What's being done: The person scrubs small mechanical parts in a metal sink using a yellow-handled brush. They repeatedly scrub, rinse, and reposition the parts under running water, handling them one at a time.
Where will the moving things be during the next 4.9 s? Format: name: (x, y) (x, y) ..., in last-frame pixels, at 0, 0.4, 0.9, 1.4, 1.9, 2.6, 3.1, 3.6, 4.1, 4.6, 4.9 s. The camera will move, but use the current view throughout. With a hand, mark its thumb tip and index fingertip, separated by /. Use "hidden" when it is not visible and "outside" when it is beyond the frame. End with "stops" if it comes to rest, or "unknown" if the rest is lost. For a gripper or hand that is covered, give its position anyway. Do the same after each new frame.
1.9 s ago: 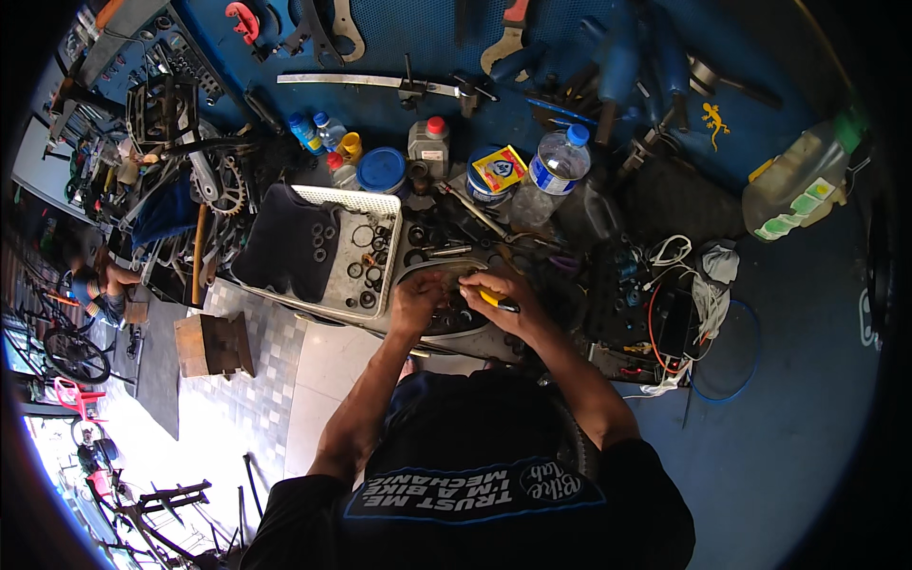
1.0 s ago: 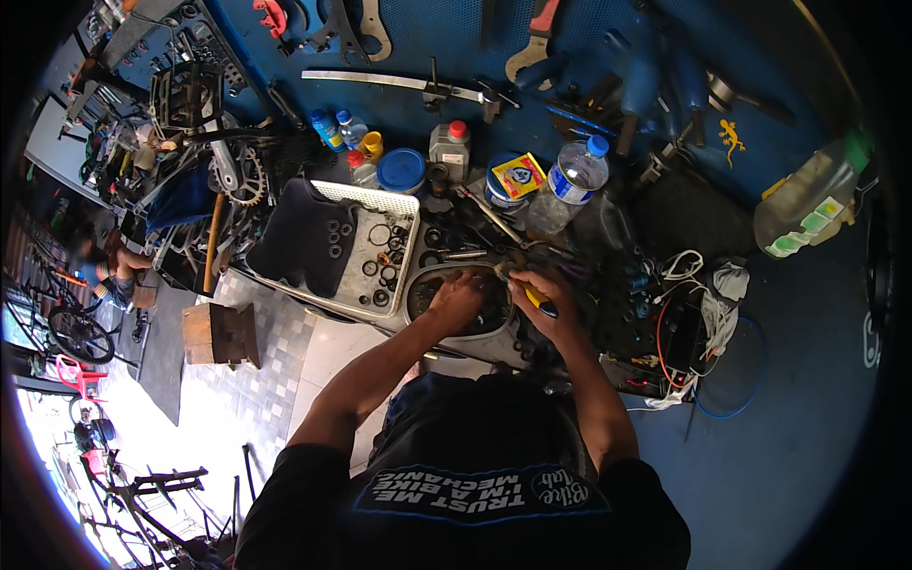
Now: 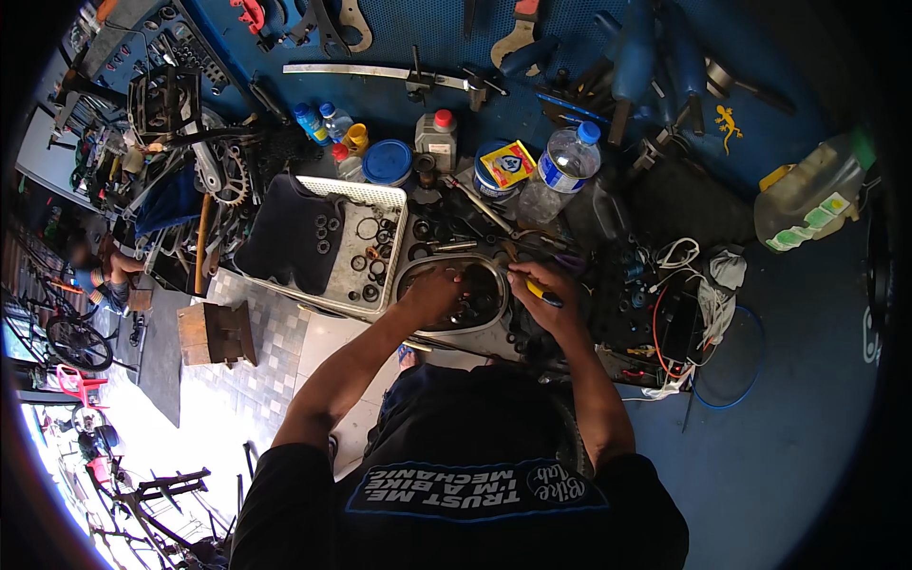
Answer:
yellow-handled brush: (536, 289) (495, 296) (504, 282) (508, 283) (494, 288) (502, 299) (500, 302) (499, 291) (500, 289) (548, 285) (551, 291)
small metal ring bearing: hidden (458, 271) (455, 280) (453, 281) (451, 282) (450, 280) (448, 287) (449, 285) (453, 279) hidden hidden
left hand: (459, 306)/(470, 287) (456, 275)/(457, 258) (448, 275)/(447, 255) (459, 276)/(468, 258) (448, 274)/(453, 258) (445, 273)/(450, 265) (444, 279)/(452, 272) (448, 285)/(450, 263) (449, 280)/(450, 262) (494, 279)/(498, 258) (424, 257)/(430, 248)
right hand: (511, 277)/(512, 266) (481, 293)/(487, 283) (478, 273)/(483, 270) (490, 281)/(496, 276) (467, 279)/(469, 279) (477, 294)/(477, 279) (478, 300)/(476, 283) (471, 287)/(474, 280) (473, 277)/(479, 275) (521, 273)/(526, 269) (527, 277)/(530, 276)

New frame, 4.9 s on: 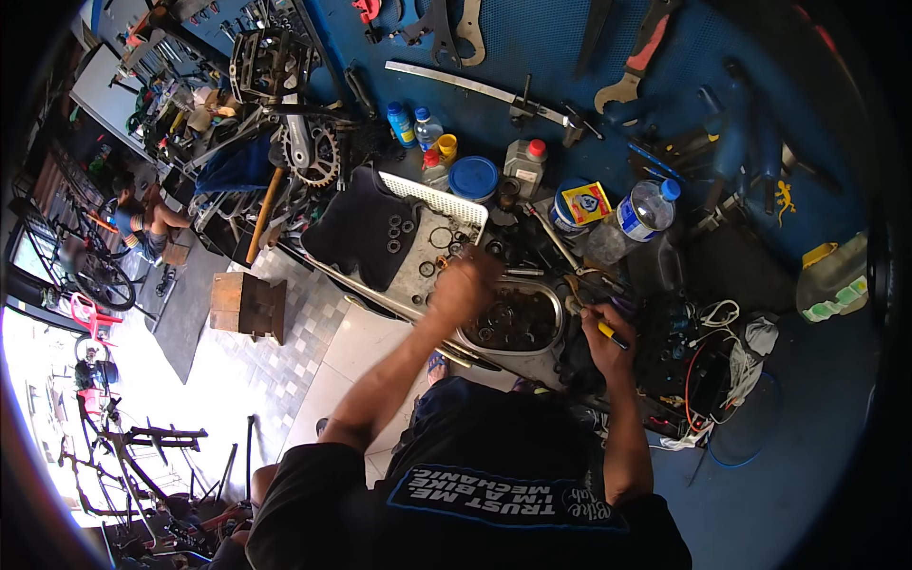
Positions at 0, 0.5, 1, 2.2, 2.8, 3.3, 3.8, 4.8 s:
yellow-handled brush: (604, 329) (595, 322) (589, 327) (553, 319) (562, 327) (561, 331) (566, 330) (553, 340)
small metal ring bearing: hidden hidden hidden (507, 312) (504, 319) (508, 331) (512, 319) (508, 321)
left hand: (490, 276)/(498, 269) (422, 243)/(426, 231) (493, 330)/(500, 326) (502, 306)/(507, 293) (502, 309)/(500, 295) (505, 317)/(504, 310) stops
right hand: (585, 313)/(587, 312) (573, 308)/(577, 304) (566, 315)/(571, 309) (532, 310)/(539, 306) (539, 322)/(542, 314) (539, 331)/(541, 319) (549, 331)/(554, 322) (531, 337)/(535, 324)

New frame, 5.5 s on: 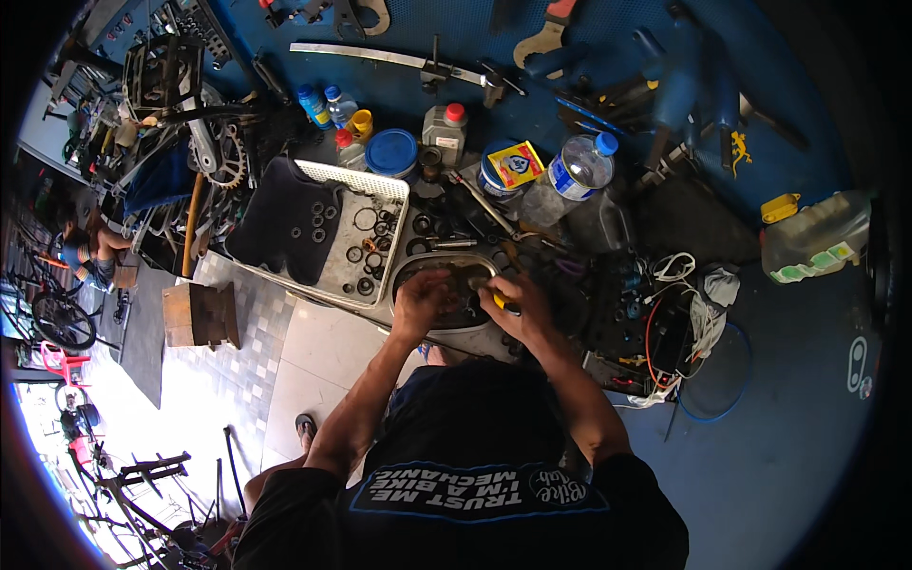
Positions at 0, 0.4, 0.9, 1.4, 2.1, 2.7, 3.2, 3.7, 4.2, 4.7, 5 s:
right hand: (484, 297)/(488, 287) (467, 287)/(475, 280) (466, 287)/(474, 281) (477, 278)/(486, 277) (483, 280)/(491, 278) (467, 294)/(469, 283) (474, 302)/(473, 290) (478, 299)/(479, 287) (473, 279)/(479, 273) (464, 281)/(471, 276) (468, 282)/(474, 278)

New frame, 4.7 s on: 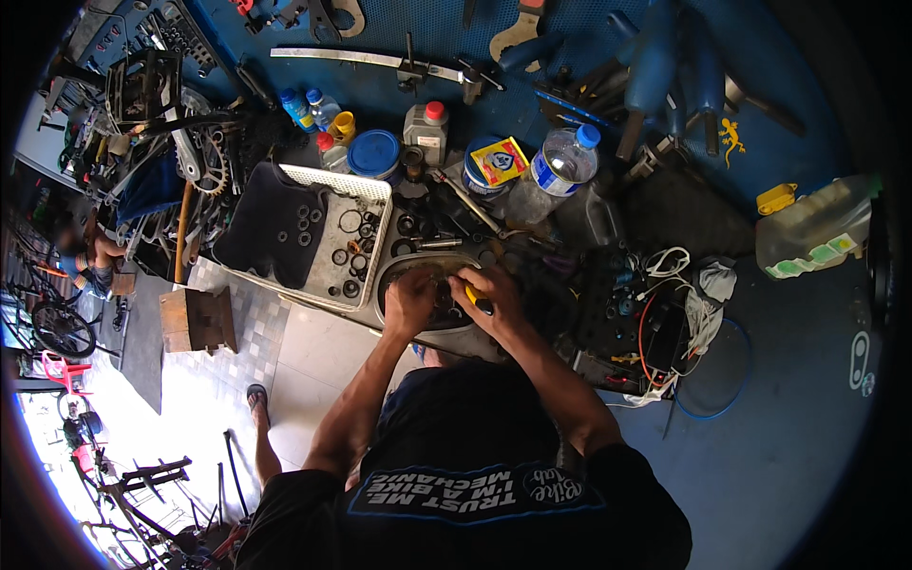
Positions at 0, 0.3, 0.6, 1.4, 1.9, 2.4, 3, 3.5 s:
yellow-handled brush: (473, 295) (476, 302) (474, 298) (473, 288) (482, 286) (480, 300) (476, 307) (489, 284)

